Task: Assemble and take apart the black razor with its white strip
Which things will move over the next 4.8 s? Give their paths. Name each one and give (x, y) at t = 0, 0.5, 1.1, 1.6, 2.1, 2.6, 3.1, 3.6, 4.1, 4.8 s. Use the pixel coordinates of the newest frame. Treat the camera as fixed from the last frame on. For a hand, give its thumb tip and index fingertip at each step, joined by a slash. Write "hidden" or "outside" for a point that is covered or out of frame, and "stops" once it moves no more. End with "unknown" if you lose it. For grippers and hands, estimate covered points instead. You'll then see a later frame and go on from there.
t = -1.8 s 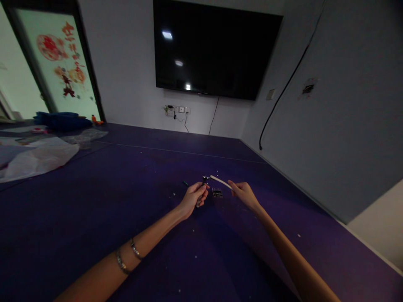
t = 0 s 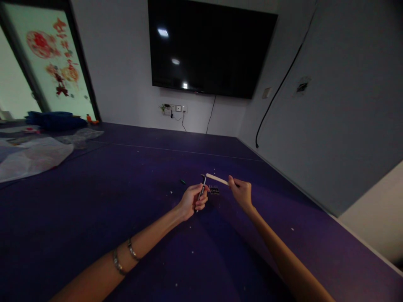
black and silver razor handle: (201, 192) (202, 194) (197, 184) (197, 172) (198, 177) (200, 175) (199, 176) (202, 180) stops
long white strip: (220, 180) (219, 181) (227, 171) (220, 168) (208, 181) (212, 176) (218, 182) (219, 181) (221, 180) (222, 188)
left hand: (204, 184)/(208, 191) (205, 186)/(208, 192) (202, 182)/(204, 186) (202, 172)/(202, 172) (204, 177)/(204, 176) (204, 177)/(206, 178) (200, 178)/(207, 172) (204, 184)/(212, 179) (204, 184)/(212, 182) (203, 185)/(212, 183)
right hand: (229, 179)/(231, 190) (229, 179)/(232, 191) (234, 173)/(234, 185) (220, 177)/(217, 179) (209, 188)/(204, 191) (213, 184)/(209, 193) (227, 184)/(227, 193) (228, 185)/(229, 193) (231, 187)/(235, 195) (232, 189)/(235, 196)

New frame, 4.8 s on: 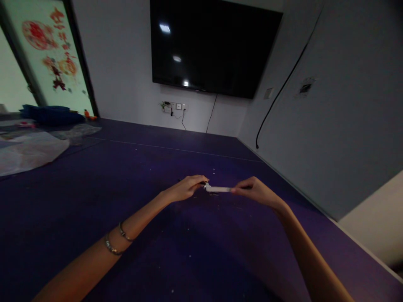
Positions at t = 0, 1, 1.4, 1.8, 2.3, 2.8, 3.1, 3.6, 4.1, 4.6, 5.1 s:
black and silver razor handle: (203, 184) (201, 186) (198, 181) (196, 181) (196, 180) (196, 180) (194, 179) (196, 179) (194, 181) (192, 187) (194, 192)
long white strip: (222, 190) (218, 190) (222, 168) (208, 180) (205, 184) (207, 181) (199, 185) (206, 179) (205, 184) (212, 164) (205, 177)
left hand: (203, 186)/(211, 184) (202, 187)/(211, 186) (204, 180)/(205, 180) (202, 177)/(202, 177) (201, 178)/(200, 179) (201, 179)/(201, 180) (199, 178)/(199, 178) (201, 177)/(201, 177) (201, 178)/(200, 178) (195, 179)/(194, 181) (197, 185)/(197, 187)
right hand: (232, 191)/(235, 198) (228, 193)/(230, 200) (227, 176)/(222, 183) (210, 187)/(205, 190) (207, 190)/(204, 193) (206, 191)/(203, 195) (202, 192)/(198, 196) (206, 190)/(203, 193) (206, 191)/(203, 194) (212, 168)/(210, 168) (208, 176)/(212, 183)

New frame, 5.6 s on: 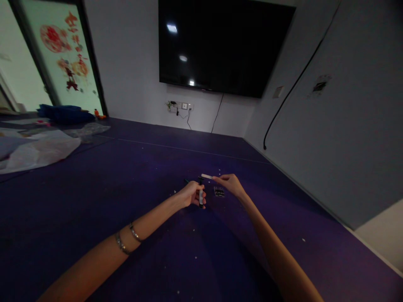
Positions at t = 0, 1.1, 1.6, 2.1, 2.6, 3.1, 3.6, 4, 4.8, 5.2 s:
black and silver razor handle: (201, 194) (201, 195) (201, 195) (200, 195) (201, 196) (201, 196) (199, 187) (195, 179) (199, 184) (200, 189)
long white strip: (212, 178) (209, 178) (211, 179) (212, 180) (211, 179) (216, 175) (229, 163) (218, 188) (210, 205) (210, 205)
left hand: (205, 187)/(205, 189) (205, 189)/(205, 191) (204, 188)/(205, 191) (204, 188)/(203, 190) (205, 189)/(205, 190) (206, 189)/(205, 190) (205, 179)/(203, 182) (200, 172)/(200, 174) (205, 176)/(203, 178) (207, 181)/(205, 183)
right hand: (214, 178)/(217, 184) (212, 177)/(215, 183) (214, 178)/(217, 185) (215, 179)/(218, 185) (214, 178)/(217, 184) (218, 176)/(220, 182) (230, 167)/(228, 166) (219, 181)/(220, 186) (217, 188)/(219, 192) (222, 190)/(219, 189)

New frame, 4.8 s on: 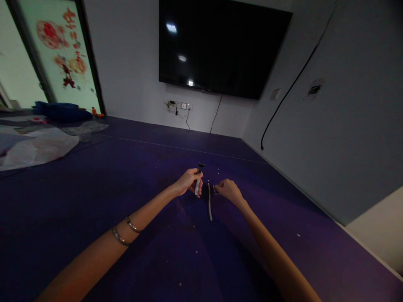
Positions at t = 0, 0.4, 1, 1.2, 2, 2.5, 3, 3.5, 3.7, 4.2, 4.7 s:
black and silver razor handle: (198, 182) (200, 186) (200, 188) (200, 188) (204, 188) (205, 187) (205, 187) (205, 187) (205, 187) (205, 185) (198, 178)
razor blade cartridge with green strip: (217, 187) (217, 187) (216, 185) (218, 180) (213, 175) (209, 173) (209, 174) (209, 174) (209, 175) (208, 173) (198, 163)
left hand: (204, 175)/(203, 177) (206, 180)/(204, 181) (207, 181)/(205, 183) (207, 182)/(206, 183) (212, 188)/(205, 185) (211, 191)/(205, 188) (211, 190)/(204, 188) (210, 190)/(204, 187) (211, 190)/(205, 187) (210, 188)/(203, 185) (202, 170)/(203, 171)
right hand: (216, 187)/(218, 190) (220, 188)/(217, 188) (220, 187)/(217, 187) (220, 182)/(217, 181) (217, 179)/(211, 175) (213, 177)/(206, 172) (215, 177)/(205, 171) (216, 177)/(206, 168) (217, 177)/(207, 168) (216, 176)/(207, 167) (215, 175)/(213, 174)

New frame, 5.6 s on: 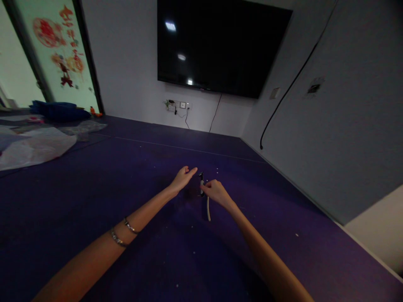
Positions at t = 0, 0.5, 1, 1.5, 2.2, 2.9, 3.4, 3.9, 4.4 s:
black and silver razor handle: (201, 185) (201, 193) (203, 197) stops
dark razor blade cartridge: (185, 180) (185, 180) (185, 179) (185, 178) (205, 177) (205, 178) (205, 177) (210, 177) (220, 185)
razor blade cartridge with green strip: (201, 175) (202, 184) (200, 184) (200, 184) hidden hidden hidden hidden hidden
left hand: (196, 168)/(192, 167) (189, 168)/(189, 171) (183, 180)/(185, 175) (188, 182)/(186, 177) (206, 183)/(206, 174) (204, 183)/(205, 175) (200, 177)/(202, 171) (203, 178)/(204, 173) (215, 195)/(215, 184)
right hand: (202, 186)/(204, 195) (200, 194)/(204, 197) (210, 184)/(212, 188) (223, 177)/(223, 180) (211, 183)/(204, 176) (208, 180)/(206, 179) (210, 178)/(208, 177) (215, 178)/(213, 177) (225, 185)/(222, 184)

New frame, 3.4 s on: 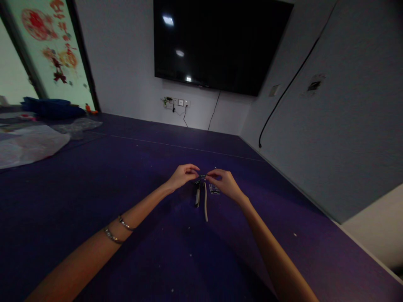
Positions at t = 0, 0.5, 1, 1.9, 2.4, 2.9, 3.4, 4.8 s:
dark razor blade cartridge: (202, 177) (207, 177) (217, 185) (214, 186) stops
left hand: (197, 176)/(200, 171) (201, 178)/(201, 172) (213, 194)/(213, 183) (212, 194)/(214, 182) (212, 194)/(214, 181) (212, 194)/(214, 181) (212, 194)/(214, 182) (201, 202)/(196, 200)
right hand: (207, 178)/(206, 176) (213, 178)/(211, 177) (223, 184)/(220, 183) (218, 188)/(215, 187) (218, 188)/(215, 188) (218, 188)/(215, 187) (218, 188)/(214, 187) (214, 183)/(211, 182)

